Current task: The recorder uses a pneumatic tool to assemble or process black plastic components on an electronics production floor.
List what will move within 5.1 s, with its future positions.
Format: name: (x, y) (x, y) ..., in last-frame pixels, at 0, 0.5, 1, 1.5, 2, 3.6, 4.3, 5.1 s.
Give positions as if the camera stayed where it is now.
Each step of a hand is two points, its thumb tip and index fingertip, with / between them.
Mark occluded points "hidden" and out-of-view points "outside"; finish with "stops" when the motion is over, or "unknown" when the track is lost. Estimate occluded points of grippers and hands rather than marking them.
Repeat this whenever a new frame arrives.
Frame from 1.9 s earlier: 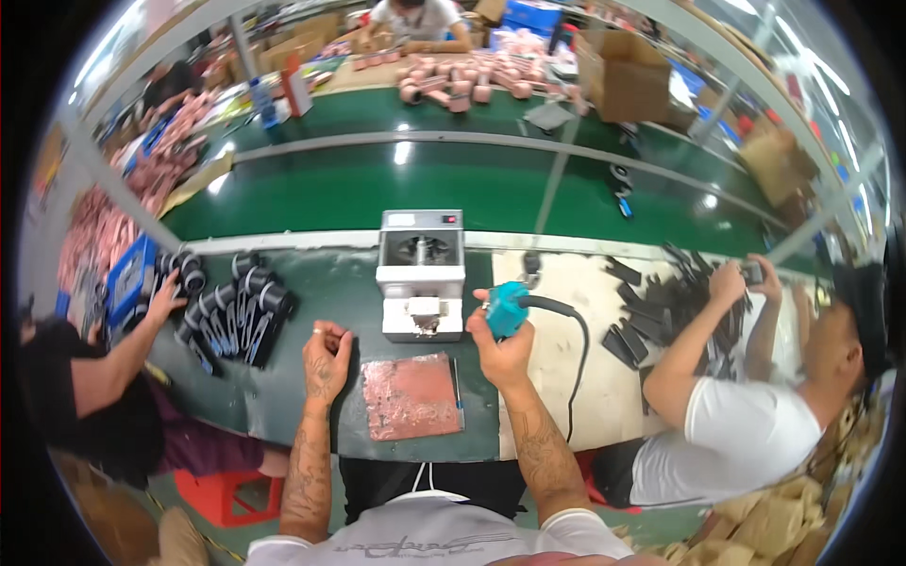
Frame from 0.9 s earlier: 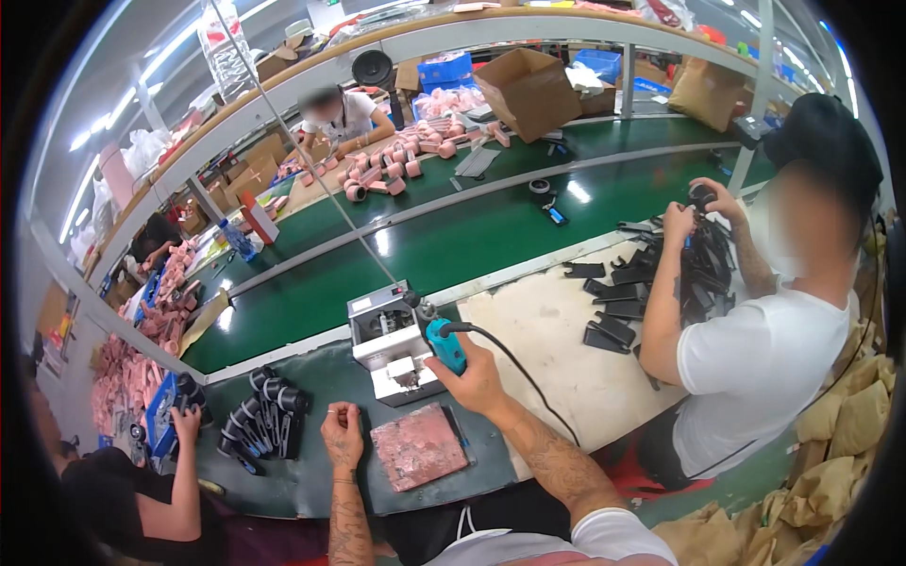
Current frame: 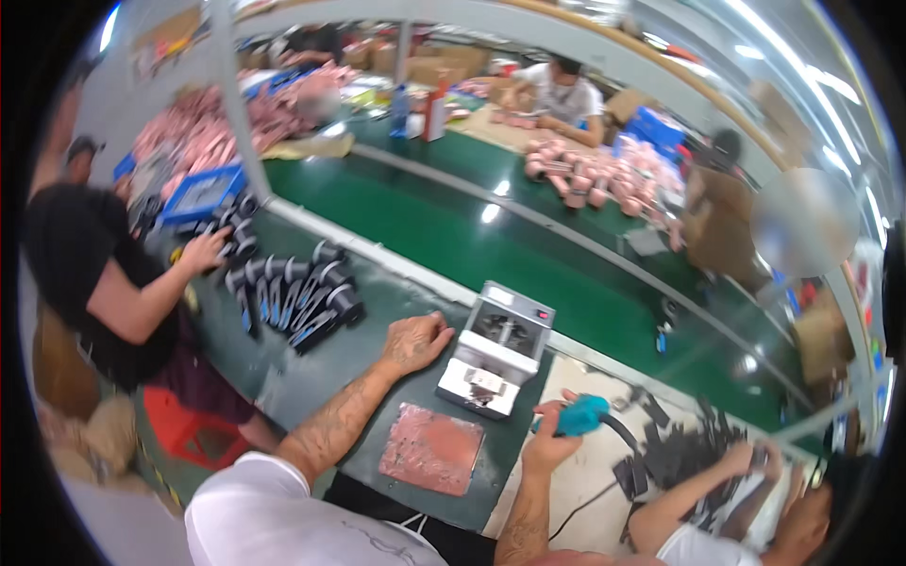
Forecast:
teal electric screwdriver: (578, 416) (583, 418) (561, 418) (542, 417) (537, 417) hidden hidden hidden
left hand: (448, 330)/(439, 330) (458, 332)/(452, 336) (463, 335)/(455, 341) stops
right hand: (543, 405)/(554, 397) (552, 411)/(572, 391) (557, 408)/(567, 392) (551, 407)/(565, 395) (546, 409)/(563, 393) (407, 342)/(422, 306) (555, 414)/(575, 400) (556, 413)/(578, 401)

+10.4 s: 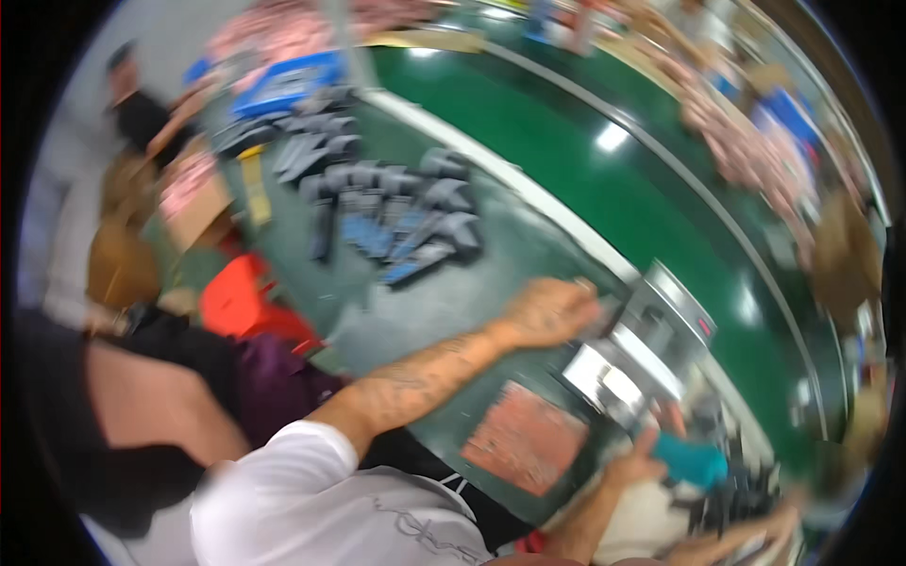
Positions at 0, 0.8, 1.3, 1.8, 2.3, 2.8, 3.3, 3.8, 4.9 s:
teal electric screwdriver: (687, 460) (680, 435) (682, 429) (685, 435) (683, 438) (685, 437) (642, 525) (640, 546) (627, 539)
black plastic handheld fan body: (708, 413) (708, 413) (708, 413) (708, 413) (708, 413) (708, 413) (708, 413) (685, 428) (566, 466)
left hand: (595, 313)/(581, 308) (576, 300)/(564, 296) (600, 308)/(588, 306) (604, 312)/(591, 310) (603, 307)/(590, 304) (594, 301)/(579, 296) (690, 466)/(700, 432) (683, 443)/(687, 418) (550, 470)/(558, 452)
right hand: (649, 425)/(670, 410) (644, 407)/(664, 390) (667, 421)/(689, 401) (660, 422)/(690, 414) (660, 442)/(692, 423) (656, 412)/(681, 400) (621, 506)/(638, 498) (631, 531)/(634, 521) (627, 551)/(645, 472)

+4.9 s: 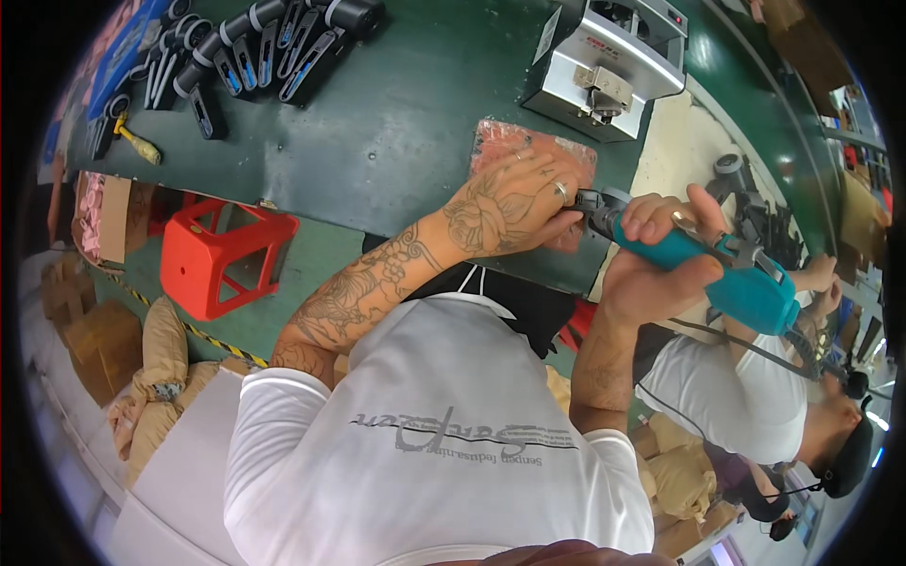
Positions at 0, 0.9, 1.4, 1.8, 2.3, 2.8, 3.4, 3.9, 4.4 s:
teal electric screwdriver: (708, 270) (690, 244) (696, 249) (747, 254) (719, 101) (727, 160) (708, 183) (708, 162) (708, 114)
left hand: (571, 220)/(570, 195) (569, 225)/(572, 193) (573, 222)/(590, 179) (581, 214)/(585, 182) (583, 210)/(584, 171) (585, 207)/(582, 164) (584, 211)/(581, 166) (585, 207)/(579, 165) (577, 197)/(583, 169)
right hand: (720, 283)/(689, 181) (668, 248)/(660, 159) (688, 258)/(674, 161) (771, 297)/(725, 193) (704, 72)/(672, 62) (715, 134)/(679, 104) (693, 159)/(664, 141) (699, 134)/(665, 129) (681, 80)/(659, 75)

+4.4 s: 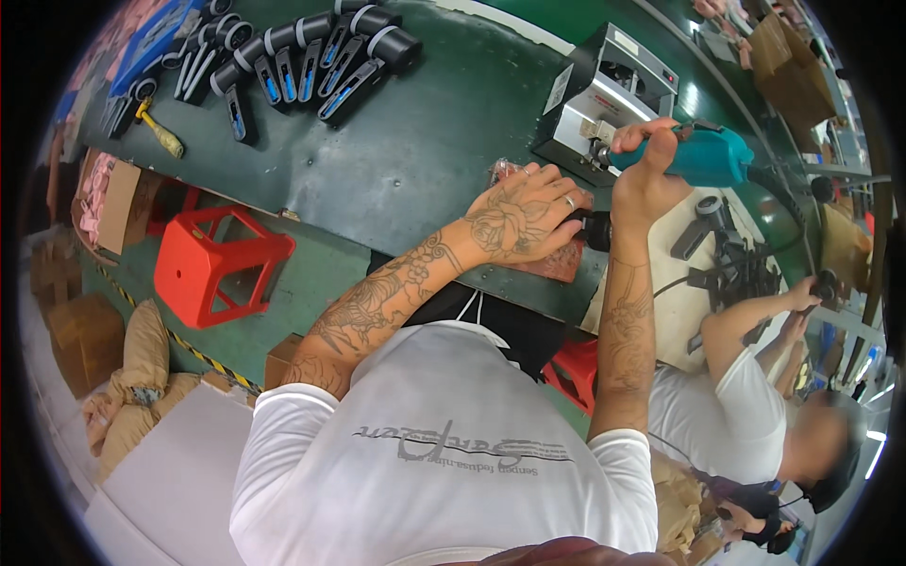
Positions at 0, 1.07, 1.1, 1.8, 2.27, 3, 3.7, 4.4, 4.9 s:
teal electric screwdriver: (687, 156) (683, 238) (684, 236) (685, 323) (662, 306) (667, 328) (669, 284) (698, 268) (698, 262)
black plastic handheld fan body: (589, 228) (586, 222) (587, 222) (266, 101) (243, 98) stops
black plastic handheld fan body: (699, 225) (699, 225) (699, 225) (699, 225) (699, 225) (689, 208) (596, 248) stops
left hand: (573, 231)/(578, 206) (571, 229)/(583, 204) (571, 228)/(582, 202) (279, 139)/(261, 126) (376, 98)/(361, 74) (665, 223)/(660, 193) (574, 251)/(579, 224) (574, 253)/(574, 227) (573, 258)/(569, 232)
right hand: (665, 129)/(648, 124) (665, 224)/(647, 212) (665, 221)/(646, 211) (694, 340)/(668, 285) (635, 298)/(636, 260) (647, 324)/(650, 290) (659, 279)/(640, 242) (703, 279)/(669, 213) (701, 266)/(665, 205)

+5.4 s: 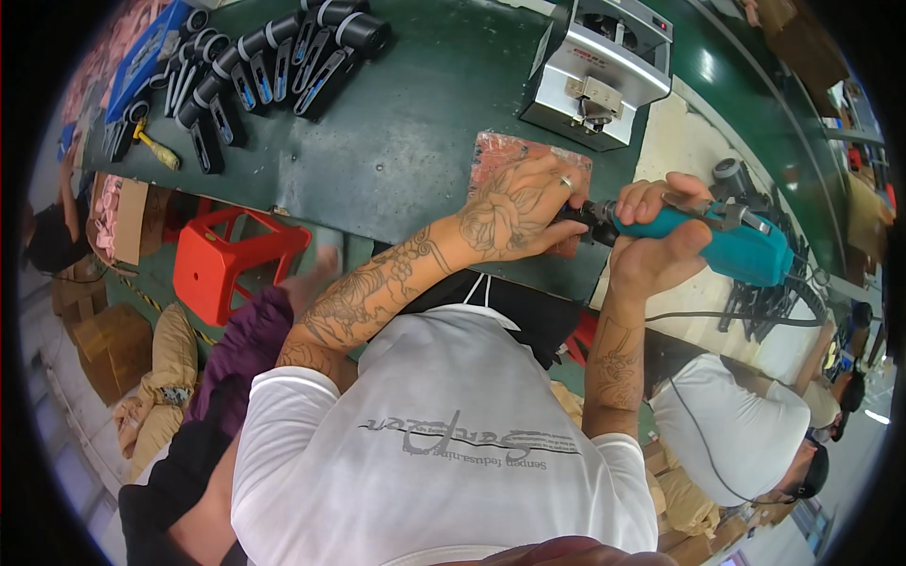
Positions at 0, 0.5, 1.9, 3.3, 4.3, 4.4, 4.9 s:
teal electric screwdriver: (721, 224) (730, 212) (703, 178) (722, 204) (695, 214) (714, 261) (694, 313)
black plastic handheld fan body: (590, 219) (603, 209) (592, 200) (594, 197) (594, 210) (594, 225) (373, 57)
left hand: (573, 230)/(578, 198) (580, 213)/(585, 178) (583, 218)/(586, 177) (575, 201)/(584, 174) (569, 219)/(583, 194) (554, 233)/(574, 215) (391, 98)/(389, 64)

